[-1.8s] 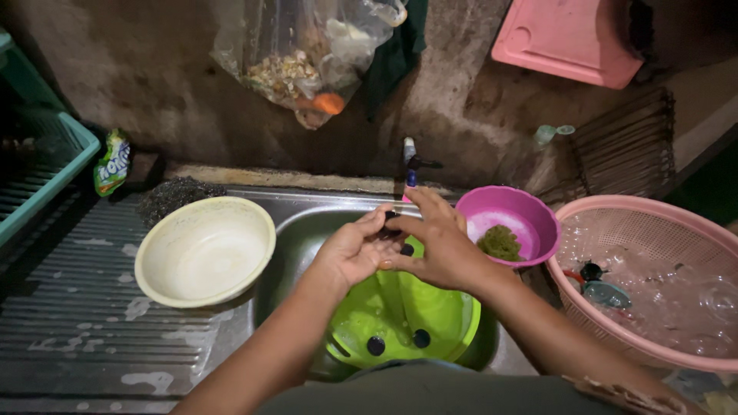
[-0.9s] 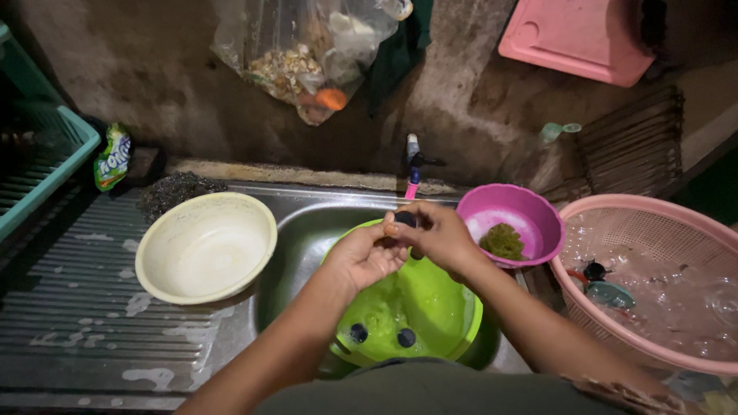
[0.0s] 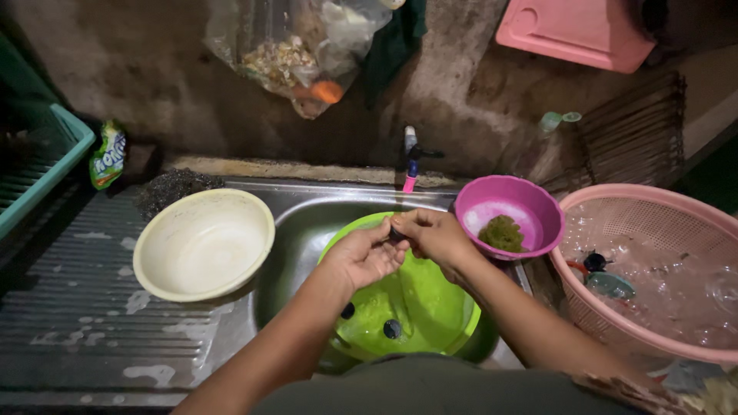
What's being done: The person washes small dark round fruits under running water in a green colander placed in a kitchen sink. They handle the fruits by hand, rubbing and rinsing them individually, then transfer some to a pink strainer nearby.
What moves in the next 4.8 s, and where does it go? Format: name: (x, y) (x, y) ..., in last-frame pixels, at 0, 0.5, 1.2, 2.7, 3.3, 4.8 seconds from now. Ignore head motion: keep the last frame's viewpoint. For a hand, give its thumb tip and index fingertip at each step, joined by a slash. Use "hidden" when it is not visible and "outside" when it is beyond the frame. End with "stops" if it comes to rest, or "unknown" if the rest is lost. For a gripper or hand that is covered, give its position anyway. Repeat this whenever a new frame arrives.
small round black cap: (397, 233) (409, 251) (402, 241) (393, 217) (397, 216) (406, 221)
left hand: (386, 220)/(395, 226) (372, 241)/(380, 243) (373, 253)/(380, 254) (378, 215)/(392, 209) (386, 208)/(400, 205) (393, 214)/(404, 210)
right hand: (400, 219)/(395, 227) (411, 254)/(419, 252) (396, 255)/(402, 233) (397, 258)/(398, 218) (394, 248)/(397, 218) (403, 250)/(409, 221)

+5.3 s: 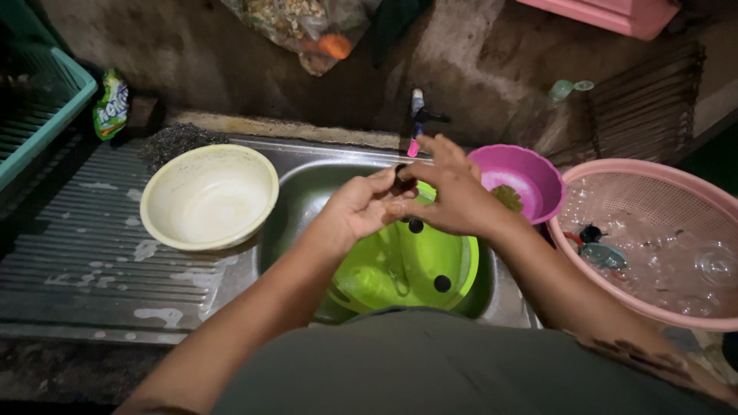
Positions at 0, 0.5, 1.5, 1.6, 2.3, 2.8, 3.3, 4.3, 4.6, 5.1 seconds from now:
small round black cap: (404, 178) (401, 182) (411, 265) (402, 236) (394, 182) (424, 199) (640, 219) hidden hidden hidden
left hand: (392, 169)/(407, 171) (387, 172)/(400, 168) (361, 228)/(364, 233) (360, 230)/(366, 230) (389, 185)/(391, 188) (406, 173)/(414, 178) (607, 185)/(608, 202) (527, 192)/(530, 206) (424, 197)/(431, 208) (367, 205)/(377, 217)
right hand: (398, 209)/(402, 178) (400, 213)/(407, 182) (410, 273)/(411, 264) (397, 245)/(398, 235) (408, 173)/(387, 187) (425, 214)/(425, 185) (641, 231)/(644, 208) (549, 225)/(546, 211) (450, 263)/(448, 255) (420, 278)/(417, 273)

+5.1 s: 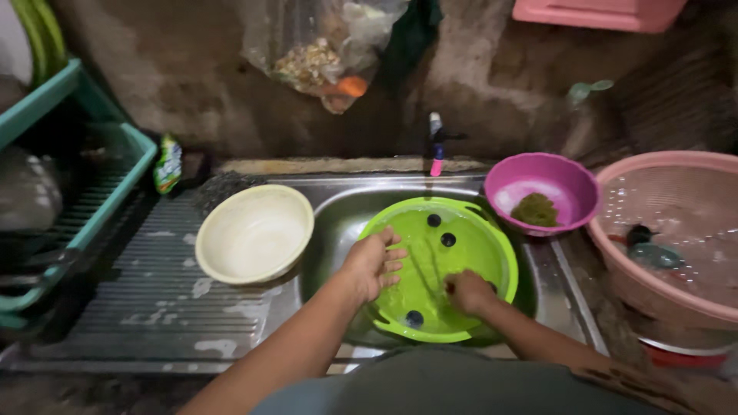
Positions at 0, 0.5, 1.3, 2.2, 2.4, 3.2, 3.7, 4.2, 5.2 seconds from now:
small round black cap: hidden (423, 239) (416, 227) (413, 207) (418, 207) stops
left hand: (390, 230)/(401, 240) (410, 225)/(414, 230) (405, 217)/(421, 221) (401, 205)/(413, 201) (407, 198)/(420, 193) (404, 204)/(417, 199) (402, 202)/(419, 199) (401, 203)/(417, 199) (405, 197)/(422, 194)
right hand: (452, 296)/(449, 291) (425, 226)/(416, 231) (425, 215)/(421, 219) (411, 219)/(414, 210) (409, 220)/(414, 206) (405, 235)/(414, 213) (401, 242)/(408, 213) (407, 237)/(418, 219) (406, 235)/(413, 209)

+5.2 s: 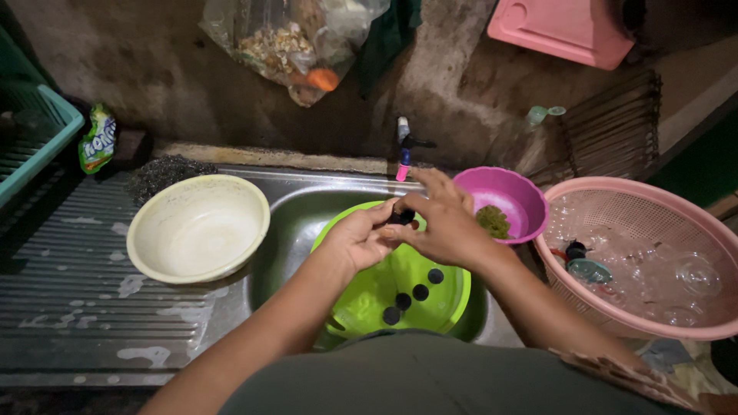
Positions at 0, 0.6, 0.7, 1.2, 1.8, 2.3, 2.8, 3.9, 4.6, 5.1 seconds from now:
small round black cap: (401, 216) (396, 215) (400, 214) (397, 214) (397, 214) (392, 213) (393, 218) (405, 284) (397, 229) (406, 287)
left hand: (389, 200)/(405, 198) (382, 205)/(395, 203) (387, 201)/(401, 199) (389, 200)/(403, 200) (383, 203)/(397, 202) (382, 204)/(395, 201) (379, 206)/(391, 204) (362, 235)/(368, 236) (369, 224)/(378, 221) (354, 235)/(360, 236)
right hand: (391, 237)/(399, 212) (395, 244)/(404, 220) (393, 241)/(404, 216) (391, 244)/(400, 218) (394, 242)/(402, 214) (388, 248)/(391, 213) (394, 253)/(398, 216) (401, 297)/(406, 285) (408, 221)/(397, 229) (398, 300)/(407, 292)

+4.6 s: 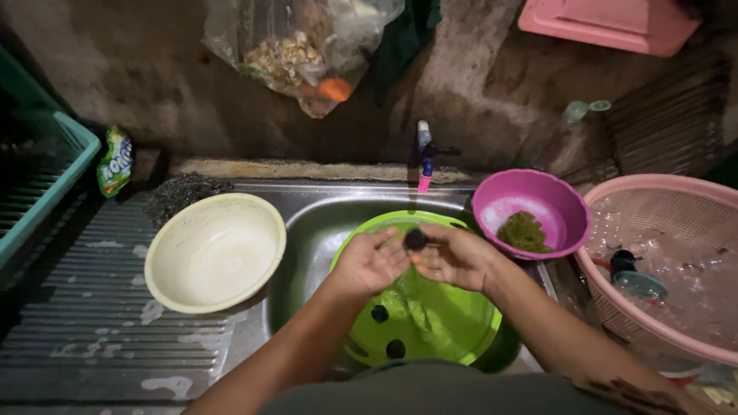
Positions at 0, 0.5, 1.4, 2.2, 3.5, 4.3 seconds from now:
small round black cap: (415, 240) (428, 296) hidden (418, 209) (670, 246) hidden
left hand: (386, 234)/(396, 231) (371, 246)/(378, 246) (375, 230)/(384, 229) (397, 214)/(407, 216) (696, 233)/(693, 237) outside
right hand: (427, 231)/(416, 240) (421, 311)/(430, 302) (437, 286)/(445, 286) (429, 209)/(409, 216) outside outside

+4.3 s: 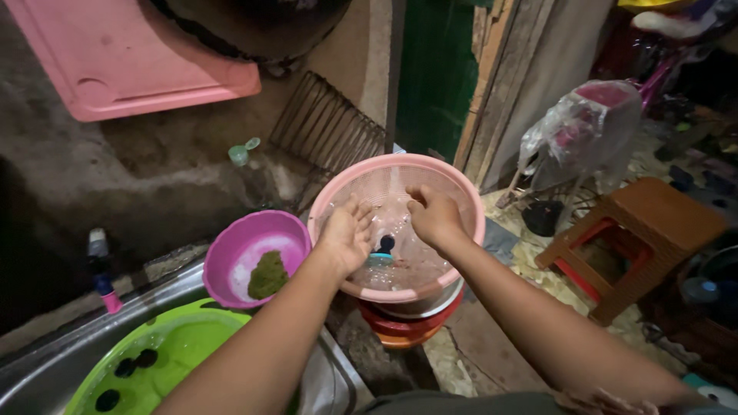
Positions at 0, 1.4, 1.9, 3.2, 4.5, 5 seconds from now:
left hand: (355, 194)/(373, 205) outside outside outside/(40, 405) outside/(33, 397) outside/(33, 404)
right hand: (410, 204)/(410, 189) outside outside outside outside outside

